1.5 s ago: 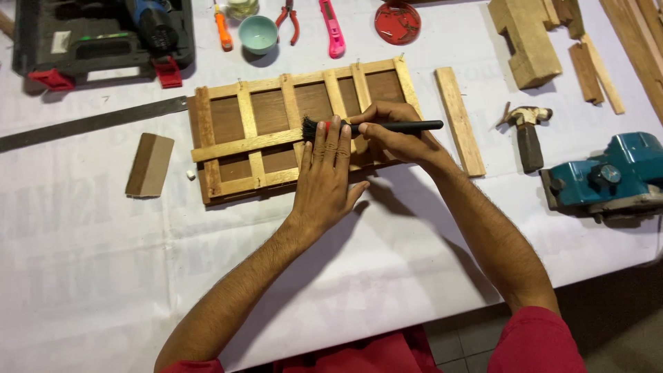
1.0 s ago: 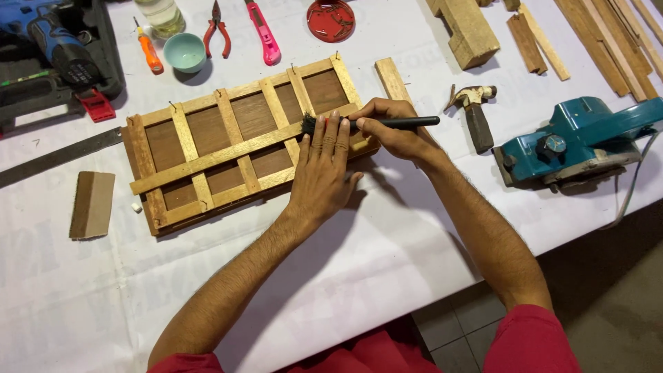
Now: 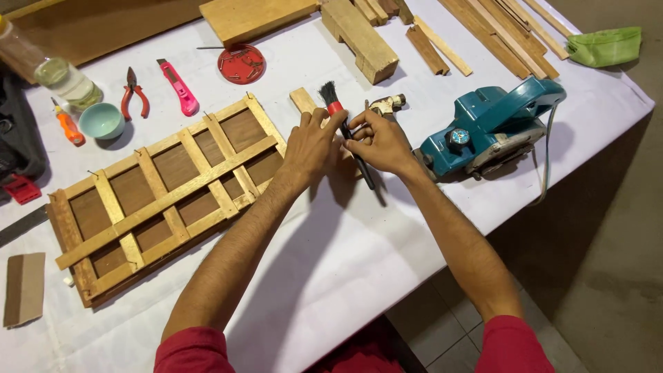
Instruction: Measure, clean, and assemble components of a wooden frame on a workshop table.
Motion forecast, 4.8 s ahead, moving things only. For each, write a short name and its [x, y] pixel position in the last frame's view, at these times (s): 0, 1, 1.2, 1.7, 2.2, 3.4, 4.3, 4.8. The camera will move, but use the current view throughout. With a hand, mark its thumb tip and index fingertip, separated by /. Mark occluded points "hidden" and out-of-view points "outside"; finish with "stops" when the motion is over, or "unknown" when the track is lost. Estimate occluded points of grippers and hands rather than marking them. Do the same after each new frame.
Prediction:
black brush with red band: [349, 138] [336, 124] stops
long thin wooden strip: [171, 200] [171, 200] [171, 200] [168, 191] [121, 196] outside outside outside
left hand: [340, 142]/[344, 112] [277, 147]/[283, 121] [210, 170]/[213, 147] [123, 237]/[116, 225] [73, 240]/[60, 216] outside outside [118, 216]/[87, 192]
right hand: [347, 143]/[351, 131] [296, 140]/[297, 127] [239, 162]/[240, 150] [204, 183]/[191, 178] [160, 191]/[137, 177] outside [19, 306]/outside [166, 179]/[160, 164]

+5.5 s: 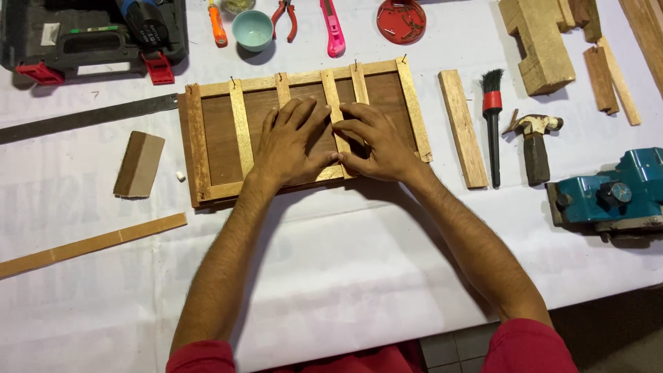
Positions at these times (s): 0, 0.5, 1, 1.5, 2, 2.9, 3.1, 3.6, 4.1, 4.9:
left hand: [339, 157]/[325, 109] [333, 153]/[320, 103] [331, 156]/[320, 104] [331, 156]/[320, 102] [331, 154]/[323, 103] [354, 137]/[356, 105] [379, 127]/[379, 107] [434, 89]/[434, 77] [392, 26]/[392, 15] [387, 26]/[394, 21]
right hand: [338, 158]/[336, 126] [332, 160]/[327, 122] [341, 168]/[327, 124] [340, 167]/[327, 123] [344, 165]/[328, 122] [370, 167]/[361, 136] [418, 165]/[416, 145] [499, 118]/[502, 107] [451, 50]/[451, 42] [429, 47]/[428, 43]

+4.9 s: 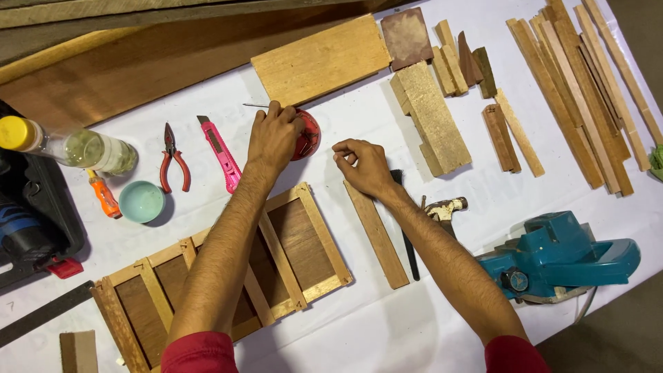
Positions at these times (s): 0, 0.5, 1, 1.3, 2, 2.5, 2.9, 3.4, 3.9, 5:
claw hammer: [448, 225] [448, 225] [448, 225] [448, 225] [472, 217] [480, 207] [437, 231] [250, 248] [212, 264] [230, 274]
small metal nail: hidden hidden hidden [309, 273] [448, 251] [430, 251] [325, 278] [150, 329] [165, 337] [194, 350]
left hand: [290, 136]/[297, 127] [297, 137]/[294, 134] [309, 190]/[316, 183] [311, 275]/[310, 264] [445, 254]/[447, 249] [429, 253]/[434, 241] [324, 284]/[325, 268] [151, 333]/[150, 324] [164, 339]/[158, 331] [191, 352]/[194, 342]
right hand: [338, 157]/[337, 148] [340, 164]/[340, 151] [338, 200]/[341, 182] [362, 271]/[353, 254] [466, 247]/[488, 225] [479, 231]/[492, 222] [414, 278]/[424, 277] [234, 300]/[241, 287] [184, 326]/[194, 323] [206, 340]/[216, 334]

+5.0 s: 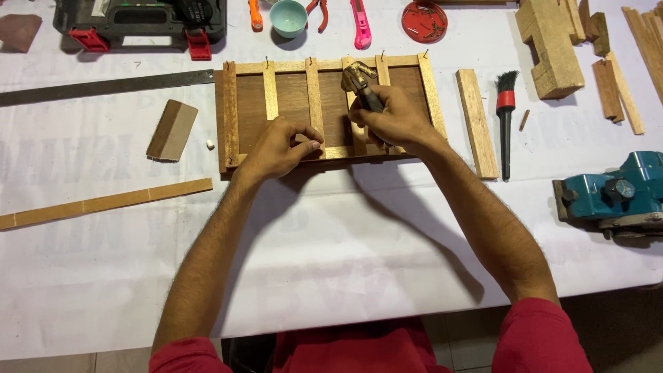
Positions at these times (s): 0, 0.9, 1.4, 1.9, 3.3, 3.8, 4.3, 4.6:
claw hammer: [369, 96] [365, 115] [355, 132] [366, 130] [384, 114] [383, 100] [357, 129] [355, 137]
left hand: [317, 145]/[318, 142] [326, 157]/[321, 152] [326, 156]/[320, 152] [326, 169]/[318, 147] [327, 159]/[316, 132] [325, 146]/[321, 142] stops
right hand: [354, 115]/[359, 118] [354, 135]/[355, 128] [344, 151]/[356, 144] [352, 157]/[370, 130] [369, 135]/[381, 121] [377, 117]/[379, 110] [351, 147]/[359, 135] [353, 151]/[356, 140]

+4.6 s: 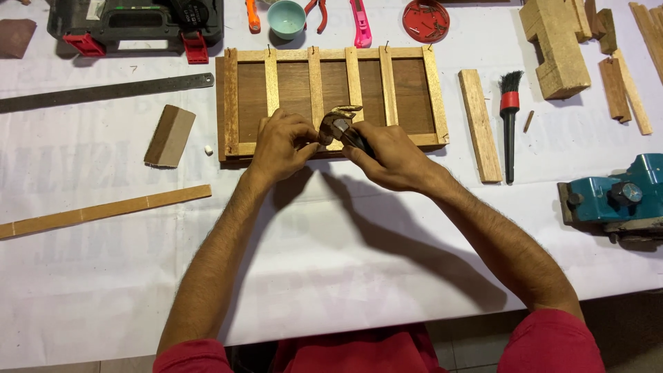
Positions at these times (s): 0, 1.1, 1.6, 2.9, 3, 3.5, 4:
black brush with red band: [510, 125] [510, 125] [510, 125] [510, 125] [510, 125] [500, 112] [428, 88]
claw hammer: [352, 138] [347, 139] [402, 118] [538, 158] [540, 164] stops
left hand: [321, 148]/[318, 144] [321, 154]/[311, 112] [339, 151]/[328, 114] [525, 144]/[522, 118] [511, 138]/[508, 113] [428, 129]/[418, 114] [318, 109]/[309, 93]
right hand: [349, 152]/[352, 141] [343, 154]/[348, 143] [399, 134]/[407, 123] [533, 148]/[548, 137] [518, 141]/[531, 128] [508, 114]/[488, 109] [419, 70]/[407, 79]

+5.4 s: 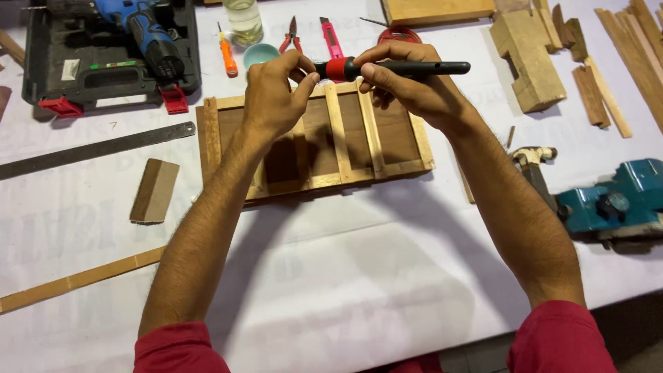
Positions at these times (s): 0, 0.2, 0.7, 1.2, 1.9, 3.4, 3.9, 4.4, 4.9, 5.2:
black brush with red band: [390, 68] [447, 111] [505, 162] [499, 164] stops
folded brown sandpaper: [154, 191] [154, 191] [154, 191] [154, 191] [154, 191] [228, 145] [289, 123] [293, 141] [287, 114] [287, 111]
left hand: [316, 76]/[313, 68] [394, 94]/[397, 62] [498, 155]/[510, 124] [487, 165]/[489, 137] [310, 177]/[296, 148] [201, 167]/[203, 150] [269, 140]/[280, 120] [274, 164]/[282, 142] [261, 130]/[277, 106] [263, 125]/[278, 104]
right hand: [368, 69]/[357, 65] [443, 120]/[427, 99] [514, 166]/[510, 157] [511, 161]/[517, 149] [327, 174]/[332, 154] [229, 160]/[216, 147] [318, 133]/[298, 118] [309, 165]/[294, 142] [311, 128]/[287, 104] [309, 125]/[287, 104]

